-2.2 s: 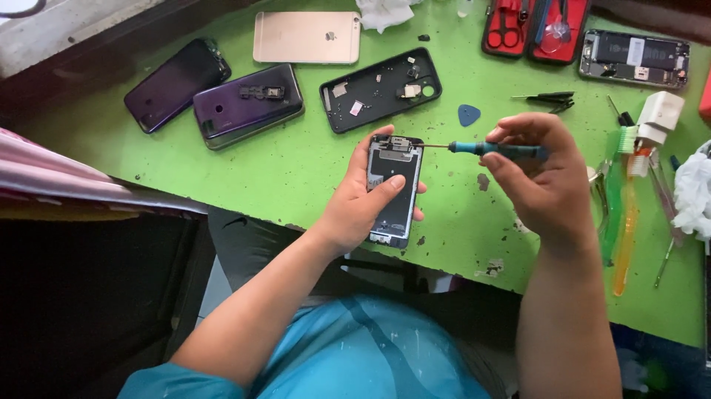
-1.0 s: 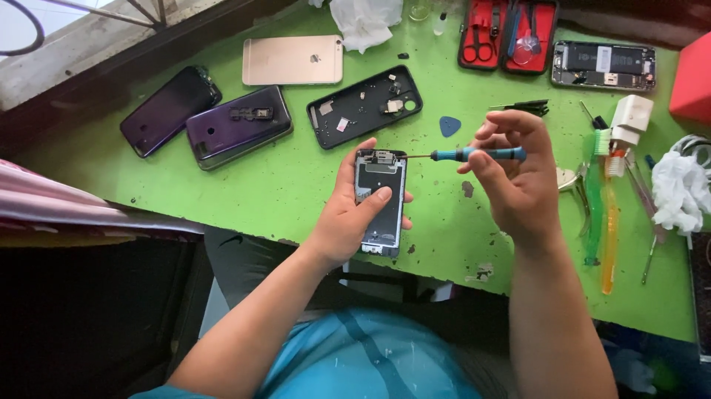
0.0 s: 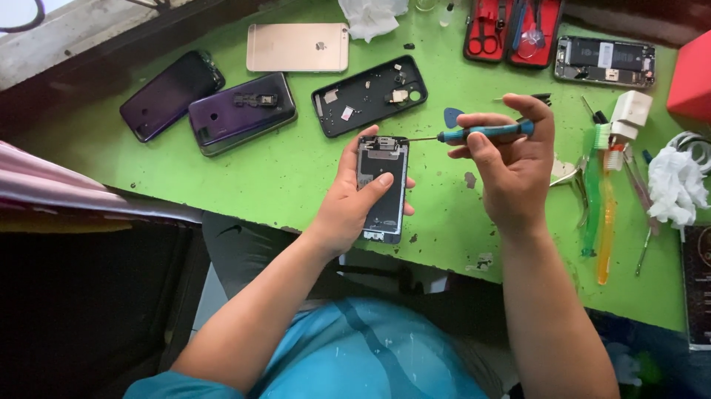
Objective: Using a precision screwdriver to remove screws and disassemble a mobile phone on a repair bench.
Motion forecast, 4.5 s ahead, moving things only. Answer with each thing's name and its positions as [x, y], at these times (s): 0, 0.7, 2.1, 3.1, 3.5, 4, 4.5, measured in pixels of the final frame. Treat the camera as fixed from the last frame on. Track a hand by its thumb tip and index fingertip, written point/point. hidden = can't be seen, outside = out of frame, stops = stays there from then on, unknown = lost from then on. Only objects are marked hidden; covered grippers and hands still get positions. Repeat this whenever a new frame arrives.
phone screen assembly: [382, 190] [403, 187] [403, 197] stops
blue precision screwdriver: [471, 133] [483, 132] [486, 133] [487, 134] [490, 133] [490, 142] [494, 167]
left hand: [385, 179]/[374, 130] [414, 182]/[399, 146] [421, 143]/[423, 136] [365, 98]/[364, 98] [365, 94]/[365, 98] [376, 108]/[360, 120] [413, 224]/[396, 178]
right hand: [474, 137]/[508, 98] [511, 128]/[516, 120] [513, 124]/[515, 123] [516, 124]/[519, 126] [519, 123]/[519, 125] [520, 125]/[521, 133] [501, 176]/[514, 189]

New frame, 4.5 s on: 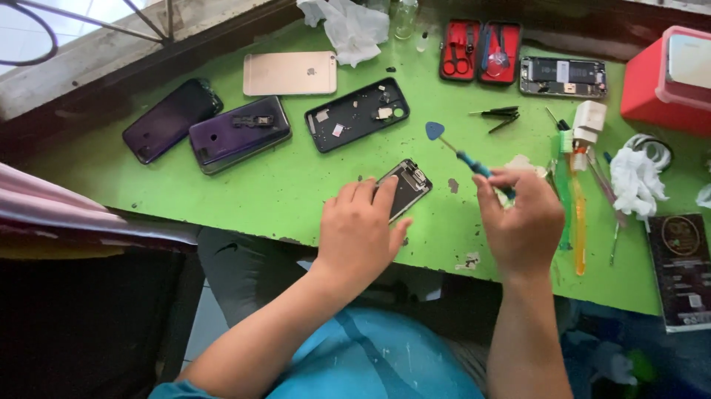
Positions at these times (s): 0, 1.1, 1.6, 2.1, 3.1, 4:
phone screen assembly: [398, 193] [378, 191] [386, 191] [401, 193] [381, 179] [379, 175]
blue precision screwdriver: [478, 167] [479, 193] stops
metal tweezers: [604, 184] [604, 184] [604, 184] [606, 179] [430, 224] [397, 229]
left hand: [408, 222]/[390, 181] [345, 152]/[403, 159] [345, 154]/[404, 155] [353, 154]/[410, 158] [356, 158]/[390, 145] [357, 155]/[397, 150]
right hand: [485, 175]/[497, 186] [416, 237]/[424, 228] [540, 209]/[543, 204] [606, 197]/[608, 188] [435, 237]/[430, 224] [395, 236]/[400, 235]

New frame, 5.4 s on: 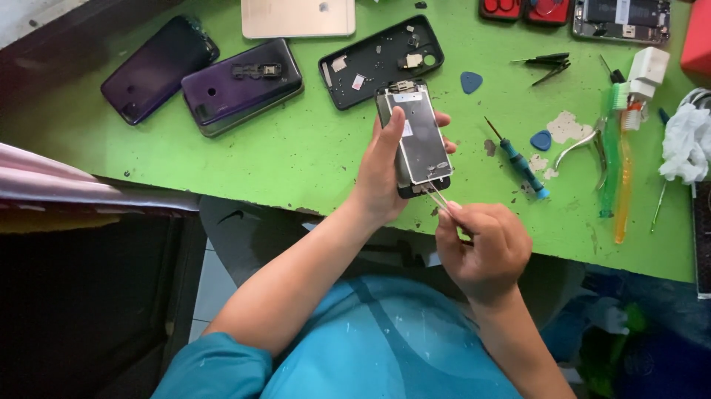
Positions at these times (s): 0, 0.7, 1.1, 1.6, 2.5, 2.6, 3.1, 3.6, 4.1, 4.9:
metal tweezers: [443, 203] [498, 196] [624, 132] [595, 70] [554, 44] [552, 57] [636, 53] [671, 150] [660, 155] [660, 155]
thin metal shield plate: [419, 135] [459, 149] [531, 102] [528, 56] [513, 69] stops
left hand: [391, 111]/[423, 104] [380, 118]/[424, 109] [385, 113]/[426, 102] [390, 117]/[420, 100] [396, 114]/[434, 108] [396, 115]/[434, 107] [398, 118]/[432, 105] [406, 116]/[446, 106] [371, 112]/[431, 95] [381, 114]/[442, 111]
right hand: [441, 215]/[451, 210] [471, 171]/[483, 184] [580, 128]/[573, 155] [562, 61]/[554, 75] [561, 74]/[555, 79] [556, 74]/[549, 72] [606, 60]/[629, 100] [665, 163]/[675, 163] [519, 169]/[532, 158] [527, 179]/[534, 171]

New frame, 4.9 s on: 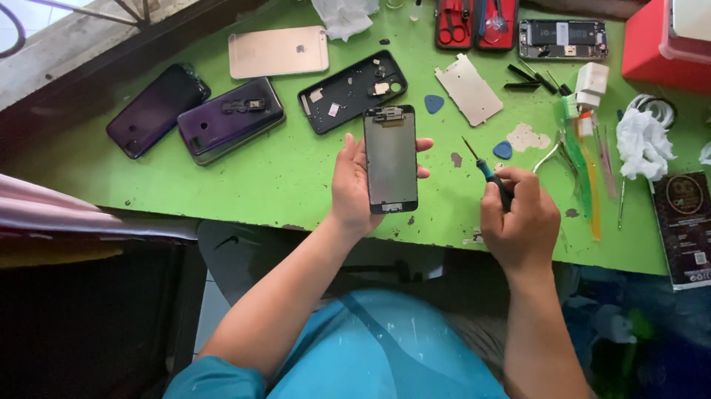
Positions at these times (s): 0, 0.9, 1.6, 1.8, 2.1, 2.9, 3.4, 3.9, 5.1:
phone screen assembly: [391, 160] [396, 172] [384, 173] stops
blue precision screwdriver: [489, 174] [496, 175] [560, 173] [563, 172] [560, 172] [464, 154] [462, 152] [455, 153] [432, 156]
left hand: [350, 136]/[402, 130] [416, 160]/[403, 135] [402, 201]/[401, 144] [400, 195]/[393, 141] [397, 194]/[397, 156] [392, 193]/[390, 168] [396, 193]/[394, 168] [401, 202]/[409, 170] [399, 200]/[407, 169]
right hand: [491, 186]/[498, 178] [494, 183]/[508, 178] [565, 178]/[570, 166] [570, 175]/[569, 165] [560, 176]/[569, 166] [447, 163]/[506, 139] [450, 159]/[505, 134] [444, 162]/[483, 143] [433, 161]/[452, 144]

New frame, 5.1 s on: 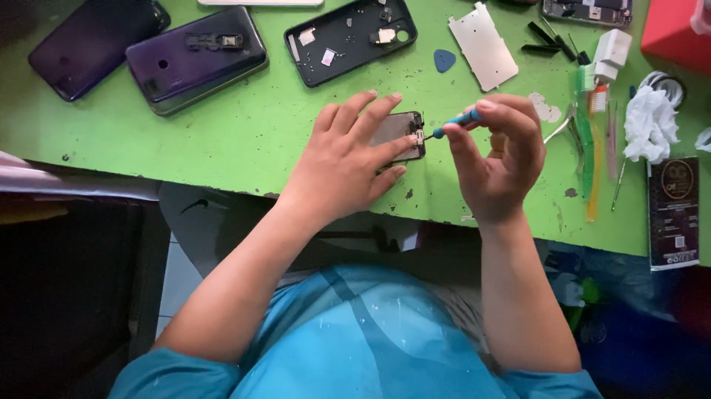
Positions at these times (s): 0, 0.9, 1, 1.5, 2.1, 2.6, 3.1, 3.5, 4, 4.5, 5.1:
right hand: [453, 130]/[481, 112] [451, 128]/[478, 102] [458, 121]/[482, 103] [471, 120]/[492, 103] [471, 117]/[495, 101] [456, 130]/[474, 111] [460, 124]/[484, 111] [482, 119]/[481, 99] [465, 136]/[483, 115] [465, 127]/[485, 120] [472, 135]/[495, 112]

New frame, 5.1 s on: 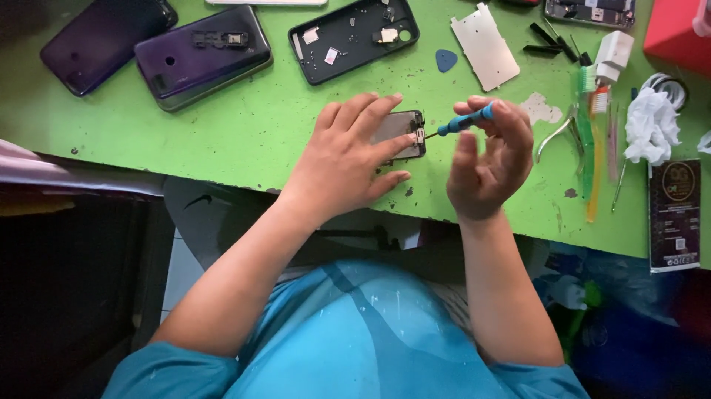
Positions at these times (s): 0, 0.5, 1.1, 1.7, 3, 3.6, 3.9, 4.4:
blue precision screwdriver: [460, 123] [473, 120] [501, 110] [518, 114] [515, 158] [538, 164] [521, 154] [471, 134]
left hand: [409, 176]/[410, 137] [407, 173]/[409, 138] [437, 139]/[422, 121] [437, 118]/[415, 123] [493, 57]/[492, 52] [475, 76]/[473, 69] [405, 181]/[399, 154] [419, 201]/[413, 139]
right hand: [470, 132]/[492, 109] [479, 123]/[518, 104] [525, 102]/[567, 93] [542, 109]/[586, 107] [516, 144]/[539, 121] [540, 162]/[582, 155] [506, 154]/[564, 142] [462, 134]/[516, 129]

